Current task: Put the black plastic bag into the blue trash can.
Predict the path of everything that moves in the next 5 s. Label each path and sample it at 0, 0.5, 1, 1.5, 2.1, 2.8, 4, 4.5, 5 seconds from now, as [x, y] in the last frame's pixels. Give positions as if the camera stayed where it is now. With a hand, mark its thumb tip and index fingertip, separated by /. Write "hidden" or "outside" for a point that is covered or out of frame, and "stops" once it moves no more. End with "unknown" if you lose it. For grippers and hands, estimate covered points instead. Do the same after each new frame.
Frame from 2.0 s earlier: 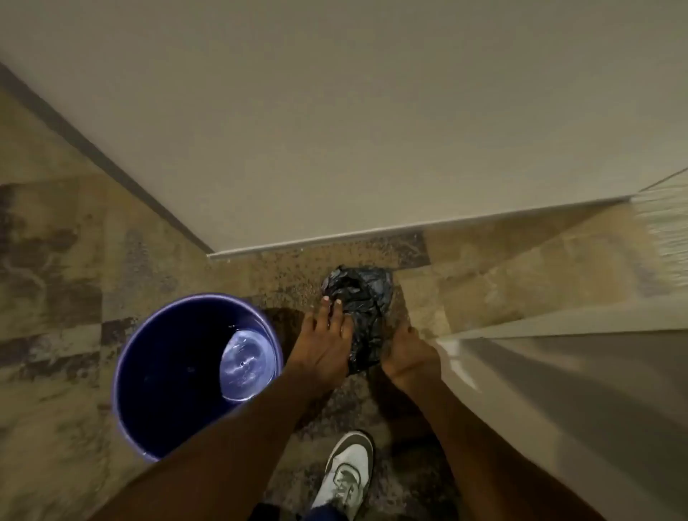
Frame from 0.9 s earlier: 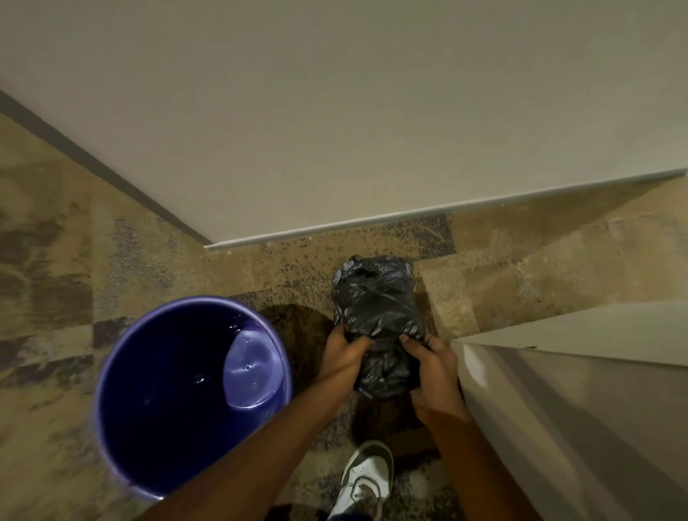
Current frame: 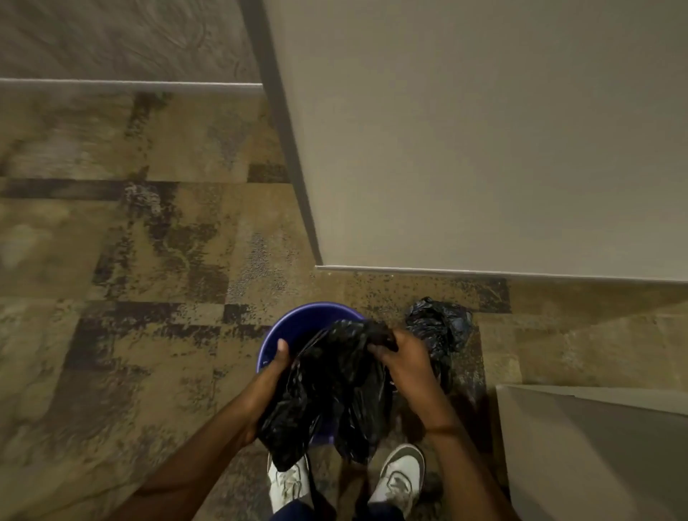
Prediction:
black plastic bag: [328, 387] [315, 378] [344, 393] [364, 415] [353, 390] [329, 396] [326, 347] [327, 348] [331, 347]
left hand: [289, 341]/[319, 358] [252, 374]/[251, 412] [252, 365]/[258, 384] [385, 400]/[373, 387] [309, 357]/[316, 358] [286, 340]/[286, 343] [302, 298]/[290, 306] [290, 302]/[268, 323] [283, 344]/[292, 349]
right hand: [365, 346]/[361, 336] [394, 340]/[384, 354] [421, 347]/[412, 376] [378, 364]/[366, 375] [401, 367]/[392, 381] [388, 347]/[388, 356] [374, 317]/[382, 324] [397, 333]/[378, 349] [395, 368]/[394, 365]

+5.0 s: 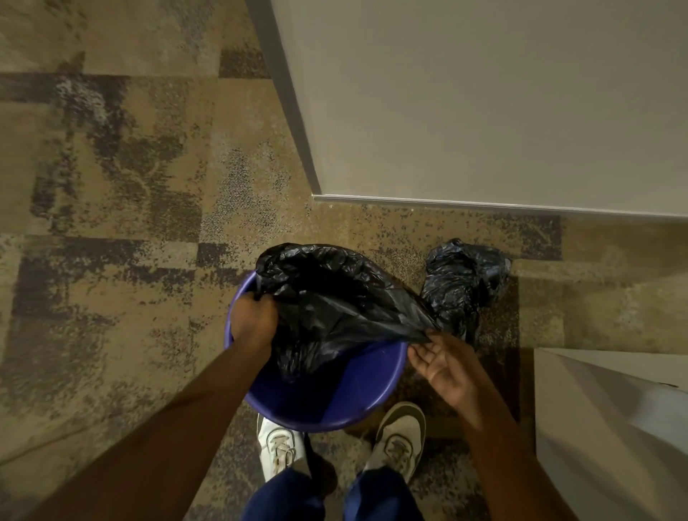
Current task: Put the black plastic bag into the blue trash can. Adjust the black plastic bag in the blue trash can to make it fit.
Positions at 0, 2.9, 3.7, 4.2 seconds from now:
black plastic bag: [331, 306] [312, 336] stops
left hand: [264, 300]/[276, 307] [218, 305]/[212, 307] [222, 290]/[217, 299] [209, 281]/[225, 292]
right hand: [419, 336]/[418, 332] [425, 340]/[416, 339] [392, 273]/[388, 286] [399, 264]/[389, 276]

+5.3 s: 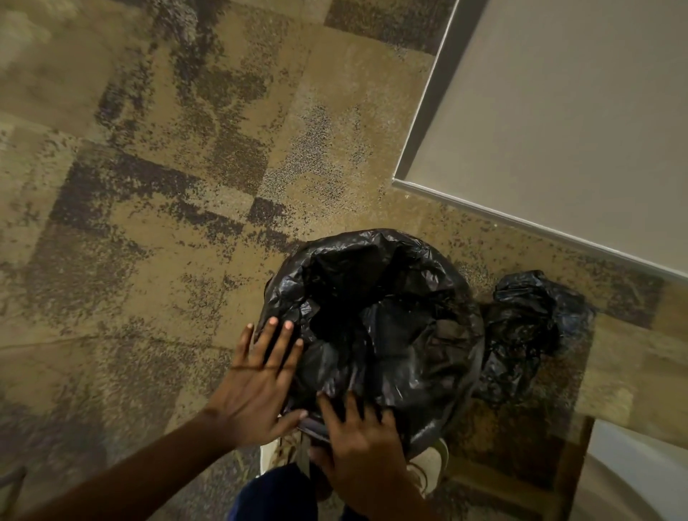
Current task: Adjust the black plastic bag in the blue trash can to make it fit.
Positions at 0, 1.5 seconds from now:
left hand: [307, 408]/[290, 341] [336, 438]/[306, 373]
right hand: [311, 467]/[333, 429] [353, 442]/[389, 406]

